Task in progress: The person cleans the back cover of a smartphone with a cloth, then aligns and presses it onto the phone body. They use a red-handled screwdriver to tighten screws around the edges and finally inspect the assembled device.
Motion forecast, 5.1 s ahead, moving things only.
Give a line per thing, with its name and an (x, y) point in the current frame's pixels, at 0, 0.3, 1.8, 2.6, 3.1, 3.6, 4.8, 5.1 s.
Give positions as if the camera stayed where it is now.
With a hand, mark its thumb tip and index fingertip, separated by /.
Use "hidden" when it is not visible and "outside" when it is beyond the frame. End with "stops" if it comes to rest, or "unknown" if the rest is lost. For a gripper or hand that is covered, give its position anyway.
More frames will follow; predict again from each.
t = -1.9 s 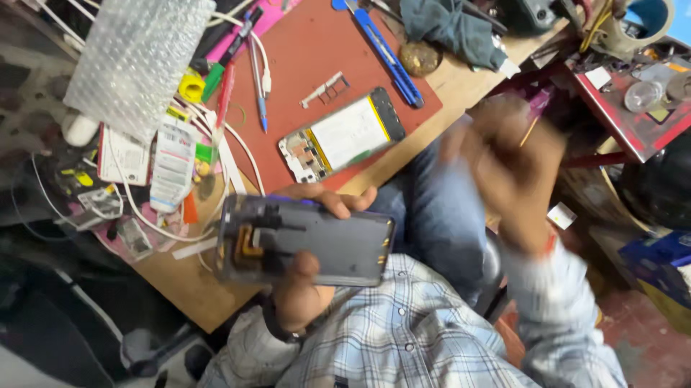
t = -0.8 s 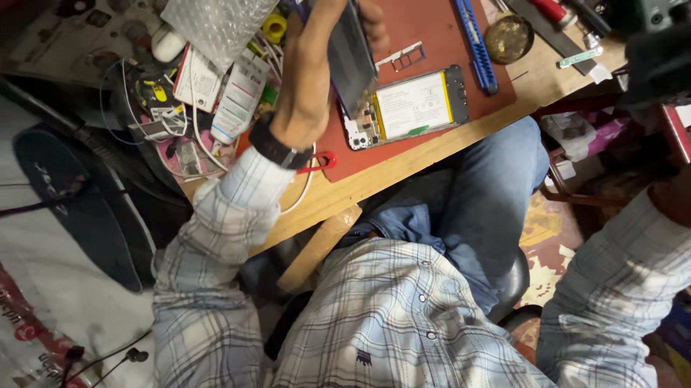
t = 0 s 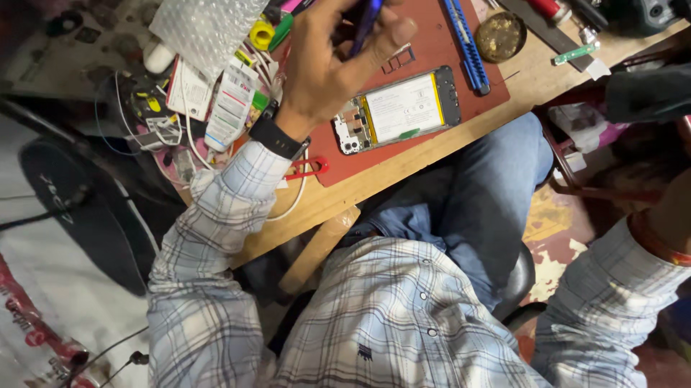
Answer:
blue phone back cover: (362, 24) (318, 51) (412, 215) (417, 227) (420, 221) (412, 218) (396, 239) (366, 344)
grey-blue cleaning cloth: (648, 95) (654, 108) (484, 226) (543, 248) (450, 237) (389, 241) (401, 259) (496, 265)
left hand: (403, 31)/(389, 15) (315, 10)/(346, 3) (388, 156)/(467, 185) (390, 163)/(474, 199) (386, 169)/(466, 170) (366, 170)/(458, 198) (334, 244)/(444, 178) (295, 374)/(444, 321)
right hand: (688, 115)/(663, 124) outside/(665, 139) (486, 242)/(495, 221) (549, 266)/(557, 258) (467, 234)/(471, 225) (407, 252)/(402, 241) (416, 280)/(412, 258) (499, 285)/(502, 282)

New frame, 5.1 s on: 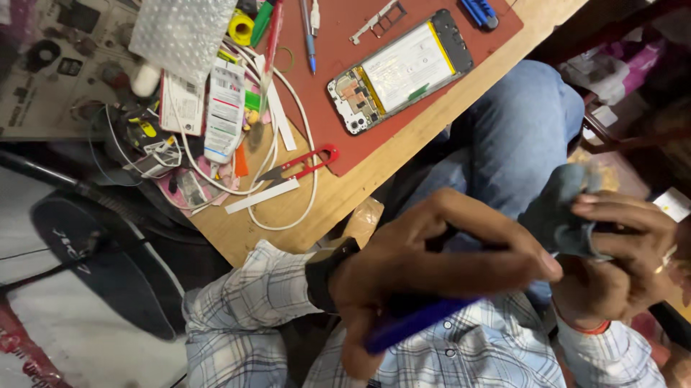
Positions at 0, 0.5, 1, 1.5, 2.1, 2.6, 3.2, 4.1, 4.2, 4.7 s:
blue phone back cover: (421, 307) (444, 339) (443, 295) (441, 220) (451, 146) (426, 149) (435, 131) (435, 163) (438, 167) (492, 214)
grey-blue cleaning cloth: (564, 210) (544, 250) (524, 248) (502, 246) (502, 221) (496, 198) (394, 140) (585, 202) (566, 189) (528, 176)
left hand: (334, 364)/(521, 258) outside/(545, 310) (383, 346)/(514, 235) (386, 261)/(464, 148) (346, 111)/(436, 58) (351, 111)/(428, 51) (365, 112)/(435, 63) (363, 130)/(437, 65) (383, 147)/(446, 64) (481, 268)/(525, 186)
right hand: (573, 239)/(574, 237) (524, 265)/(535, 247) (457, 276)/(448, 252) (484, 259)/(478, 239) (501, 207)/(501, 185) (494, 205)/(494, 171) (411, 181)/(398, 131) (619, 208)/(599, 197) (631, 187)/(613, 184) (534, 165)/(536, 146)

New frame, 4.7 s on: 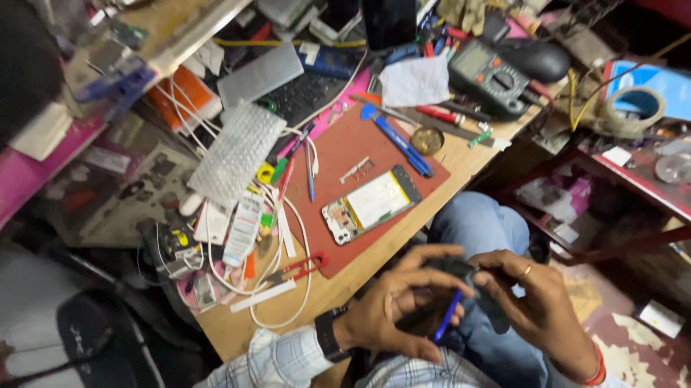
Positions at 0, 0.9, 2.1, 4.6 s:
blue phone back cover: (441, 315) (414, 301) (423, 308) (420, 330)
grey-blue cleaning cloth: (475, 286) (446, 265) (473, 272) outside
left hand: (435, 360)/(463, 292) (418, 328)/(436, 272) (436, 333)/(442, 283) (431, 328)/(447, 279)
right hand: (478, 277)/(476, 262) (495, 275)/(498, 265) (506, 268)/(513, 266) outside

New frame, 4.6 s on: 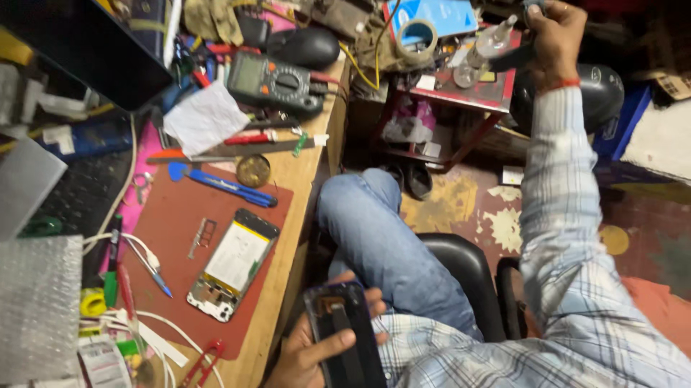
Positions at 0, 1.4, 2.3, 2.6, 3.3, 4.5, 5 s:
blue phone back cover: (345, 339) (323, 303) (326, 307) (327, 308) (320, 308) (332, 331) (332, 333)
grey-blue cleaning cloth: (520, 45) (326, 264) (330, 258) (332, 258) (345, 249) (377, 283) (375, 294)
left hand: (352, 333)/(347, 275) (318, 287)/(316, 264) (328, 294)/(312, 283) (330, 295)/(314, 285) (322, 294)/(307, 280) (331, 315)/(349, 299) (333, 316)/(351, 303)
right hand: outside (334, 269)/(326, 265) (345, 270)/(328, 260) (345, 272)/(328, 261) (354, 251)/(337, 254) (401, 274)/(414, 265) (385, 287)/(383, 272)

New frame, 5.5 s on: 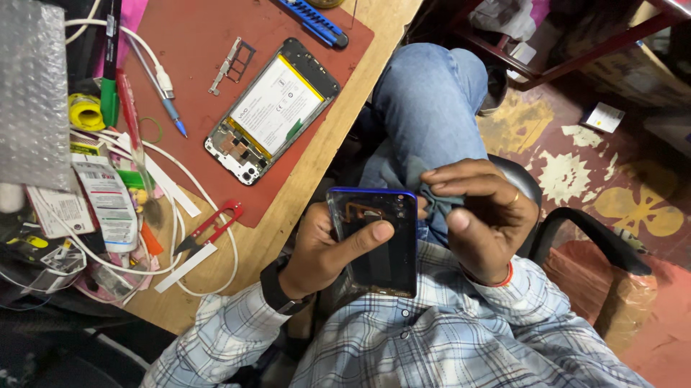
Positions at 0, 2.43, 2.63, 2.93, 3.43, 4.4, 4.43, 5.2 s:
blue phone back cover: (375, 241) (351, 158) (349, 174) (349, 202) (356, 208) (368, 210) (368, 208) (319, 207)
grey-blue cleaning cloth: (434, 199) hidden (390, 217) (437, 196) (404, 195) (413, 169) (410, 181) (384, 57)
left hand: (387, 228)/(407, 210) (375, 155)/(376, 125) (368, 172)/(368, 140) (361, 196)/(364, 177) (368, 199)/(370, 163) (365, 206)/(378, 164) (365, 206)/(379, 163) (328, 197)/(303, 140)
right hand: (445, 207)/(447, 189) (365, 194)/(358, 180) (364, 189)/(364, 181) (412, 195)/(420, 180) (399, 193)/(395, 176) (396, 188)/(392, 181) (395, 188)/(393, 180) unknown

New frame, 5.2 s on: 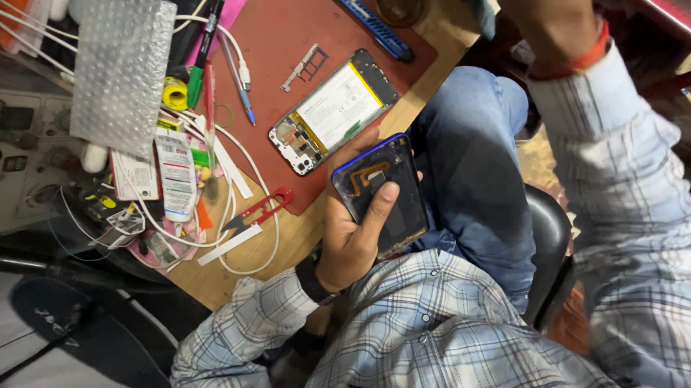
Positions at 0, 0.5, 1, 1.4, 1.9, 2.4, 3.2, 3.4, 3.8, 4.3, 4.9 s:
blue phone back cover: (381, 196) (365, 183) (307, 83) (280, 85) (278, 71) (267, 74) (262, 84) (269, 86) (284, 80) (288, 78) (291, 76)
grey-blue cleaning cloth: (470, 66) outside hidden hidden hidden hidden hidden hidden hidden hidden hidden
left hand: (392, 187)/(374, 135) (374, 178)/(358, 137) (206, 133)/(158, 102) (224, 129)/(211, 96) (244, 119)/(228, 105) (246, 118)/(200, 93) (246, 134)/(239, 124) (265, 137)/(250, 130) (272, 135)/(256, 129) (269, 136)/(260, 126) (266, 136)/(260, 122)

